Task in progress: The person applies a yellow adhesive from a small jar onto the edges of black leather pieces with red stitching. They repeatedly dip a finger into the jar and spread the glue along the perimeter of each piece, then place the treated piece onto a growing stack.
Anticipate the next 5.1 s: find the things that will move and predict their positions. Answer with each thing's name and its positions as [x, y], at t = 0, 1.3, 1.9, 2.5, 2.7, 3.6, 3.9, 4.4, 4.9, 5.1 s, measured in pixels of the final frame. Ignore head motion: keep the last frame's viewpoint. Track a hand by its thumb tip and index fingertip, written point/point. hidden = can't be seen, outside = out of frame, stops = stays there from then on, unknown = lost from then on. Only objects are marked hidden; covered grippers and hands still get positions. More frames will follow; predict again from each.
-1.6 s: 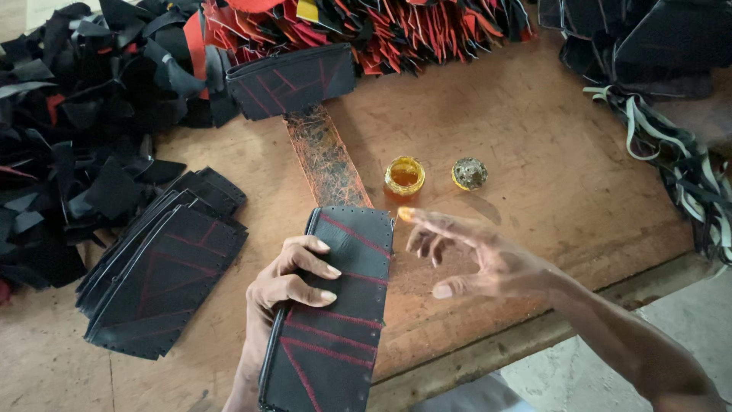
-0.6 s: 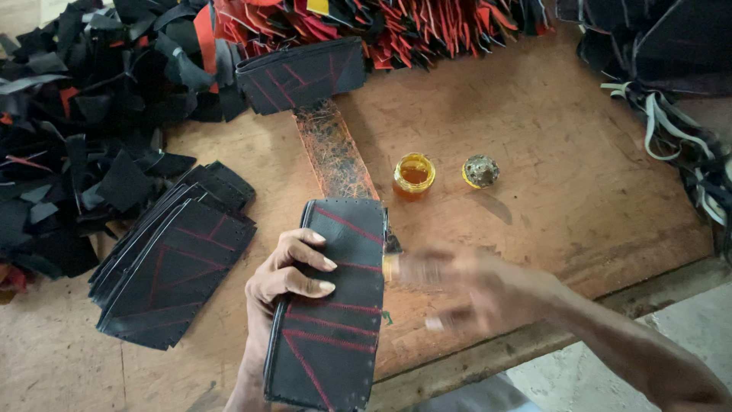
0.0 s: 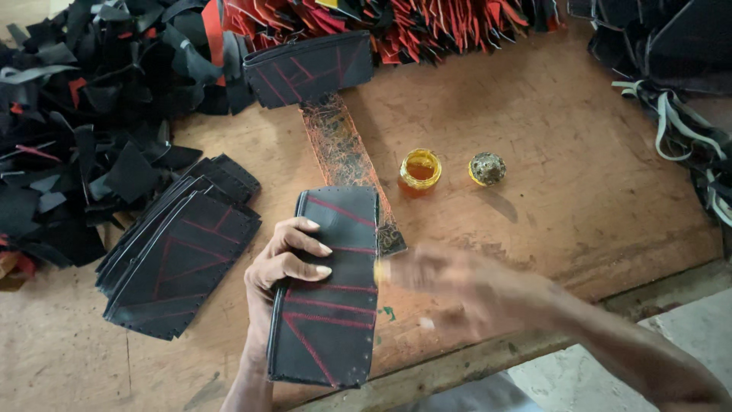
bundle of black leather pieces with red stitching: [327, 287] [316, 273] [308, 268] [310, 266] [307, 268] [281, 229] [292, 229] [316, 226] stops
left hand: [333, 298]/[322, 279] [325, 280]/[311, 263] [316, 281]/[302, 261] [317, 280]/[304, 260] [316, 277]/[302, 260] [299, 256]/[292, 219] [302, 244]/[315, 230] [319, 242]/[331, 233] [322, 241]/[331, 233] [326, 236]/[332, 234]
right hand: [427, 327]/[382, 274] [398, 305]/[375, 266] [406, 316]/[373, 298] [411, 334]/[378, 322] [399, 366]/[365, 369] [443, 209]/[426, 176] [448, 206]/[443, 171] [414, 283]/[395, 196] [400, 266]/[375, 221] [390, 271]/[357, 241]

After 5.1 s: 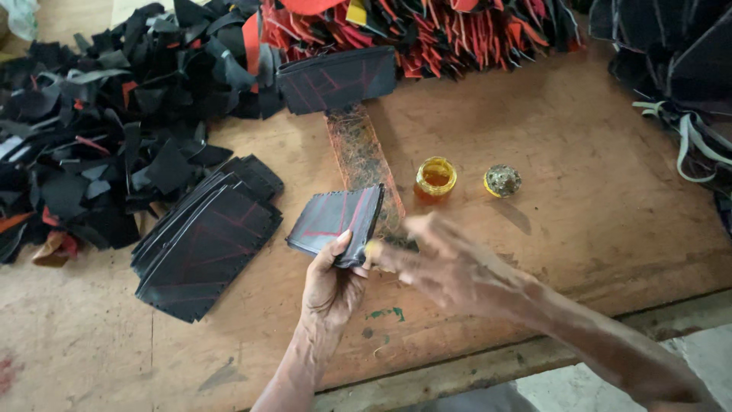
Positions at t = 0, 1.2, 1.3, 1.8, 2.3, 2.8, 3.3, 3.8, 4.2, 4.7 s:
bundle of black leather pieces with red stitching: [336, 225] [338, 227] [339, 226] [329, 223] [323, 226] [322, 227] [320, 226] stops
left hand: [342, 235]/[348, 233] [345, 238]/[352, 224] [348, 238]/[357, 223] [355, 248]/[346, 218] [357, 251]/[339, 219] [355, 253]/[335, 220] [353, 252]/[333, 220] [353, 251]/[334, 220] [349, 249]/[333, 220] [345, 247]/[334, 221]
right hand: [401, 270]/[372, 239] [417, 240]/[387, 218] [419, 247]/[384, 233] [435, 246]/[415, 205] [450, 240]/[417, 227] [441, 267]/[406, 258] [449, 234]/[407, 234] [442, 245]/[401, 239] [444, 259]/[397, 260] [428, 275]/[392, 263]

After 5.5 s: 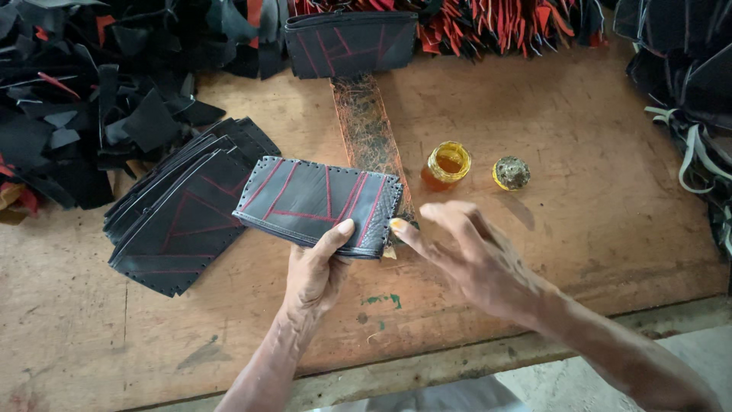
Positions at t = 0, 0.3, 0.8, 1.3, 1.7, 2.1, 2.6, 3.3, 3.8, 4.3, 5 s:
bundle of black leather pieces with red stitching: [319, 206] [319, 206] [317, 205] [303, 239] [306, 279] [304, 302] [301, 307] [298, 303] [290, 294] [286, 284] [290, 294]
left hand: [345, 225]/[333, 198] [343, 223]/[333, 198] [344, 225]/[334, 202] [346, 246]/[340, 213] [313, 222]/[325, 245] [298, 249]/[304, 272] [296, 259]/[294, 274] [294, 254]/[293, 274] [286, 242]/[288, 263] [284, 239]/[285, 254] [286, 246]/[288, 265]
right hand: [428, 256]/[397, 238] [428, 269]/[387, 246] [422, 259]/[387, 254] [477, 194]/[469, 162] [468, 190]/[475, 154] [441, 345]/[418, 255] [427, 350]/[392, 260] [418, 345]/[393, 278] [403, 340]/[376, 309] [407, 325]/[378, 321] [405, 276]/[387, 242]

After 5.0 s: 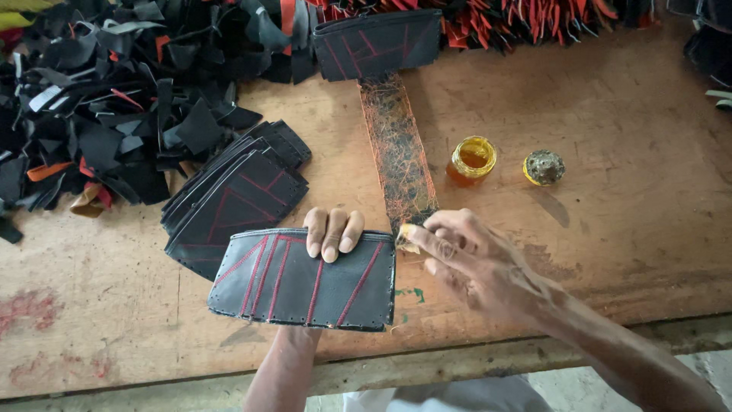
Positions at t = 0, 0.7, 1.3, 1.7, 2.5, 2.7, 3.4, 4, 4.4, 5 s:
bundle of black leather pieces with red stitching: [305, 279] [285, 277] [403, 23] [394, 33] [390, 36] stops
bundle of black leather pieces with red stitching: [236, 211] [236, 211] [236, 211] [236, 211] [236, 211] [236, 211] [236, 211] [236, 211] [275, 202] [296, 204]
left hand: [308, 238]/[311, 254] [286, 232]/[300, 244] [347, 12]/outside [358, 27]/[372, 13] [355, 30]/outside [342, 26]/outside [317, 165]/[320, 135] [280, 191]/[248, 160] [288, 197]/[262, 172] [289, 182]/[267, 163]
right hand: [428, 270]/[406, 236] [433, 330]/[406, 317] [447, 279]/[424, 256] [453, 277]/[430, 254] [448, 272]/[431, 249] [451, 274]/[432, 250] [451, 264]/[430, 240] [464, 254]/[448, 221] [508, 203]/[496, 158] [509, 192]/[501, 156]

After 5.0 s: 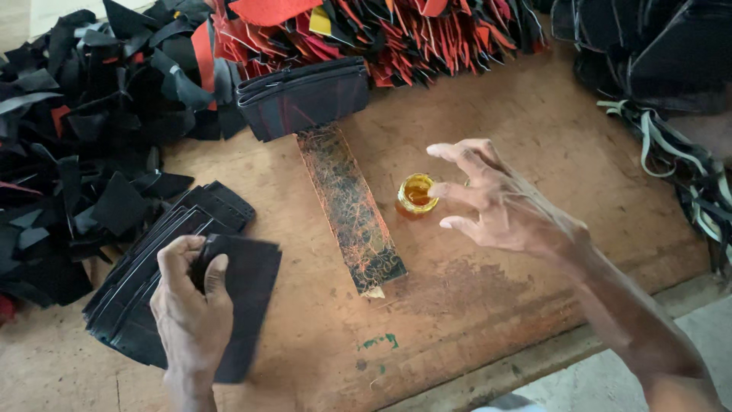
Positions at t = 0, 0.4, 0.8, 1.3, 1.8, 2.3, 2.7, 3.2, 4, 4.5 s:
bundle of black leather pieces with red stitching: [232, 307] [324, 332] [418, 356] [405, 368] [390, 377] [378, 378] [370, 381] [374, 384] outside hidden
left hand: [222, 257]/[194, 241] [287, 247]/[282, 212] [370, 276]/[329, 237] [395, 286]/[341, 242] [380, 289]/[344, 244] [371, 290]/[369, 266] [372, 295]/[370, 279] [370, 298]/[368, 277] [357, 310]/[357, 280] [328, 307]/[333, 279]
right hand: [446, 233]/[433, 201] [473, 251]/[505, 208] [400, 285]/[413, 236] [396, 284]/[406, 249] [404, 290]/[411, 249] [405, 287]/[417, 252] [407, 303]/[407, 263] [420, 307]/[411, 261] [408, 331]/[404, 256] [379, 380]/[370, 270]

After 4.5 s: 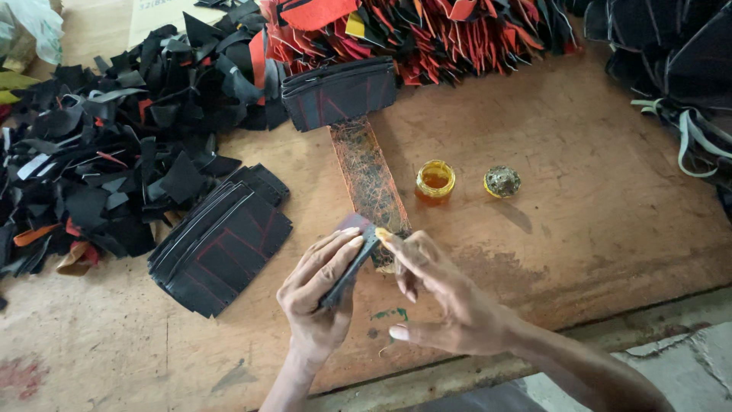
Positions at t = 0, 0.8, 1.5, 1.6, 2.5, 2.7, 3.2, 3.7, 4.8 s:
bundle of black leather pieces with red stitching: [348, 259] [343, 250] [376, 314] [375, 311] [371, 274] [356, 267] [344, 293] [371, 272] [364, 291]
left hand: [350, 267]/[355, 239] [379, 288]/[375, 262] [367, 281]/[347, 259] [368, 279]/[351, 259] [333, 254]/[339, 234] [314, 243]/[320, 228] [338, 260]/[353, 238] [374, 257]/[392, 243] [367, 290]/[383, 272]
right hand: [392, 336]/[388, 236] [418, 337]/[405, 258] [429, 303]/[419, 251] [423, 303]/[410, 249] [472, 230]/[458, 185] [464, 224]/[445, 188] [466, 213]/[451, 180] [469, 270]/[468, 208] [416, 269]/[398, 218]

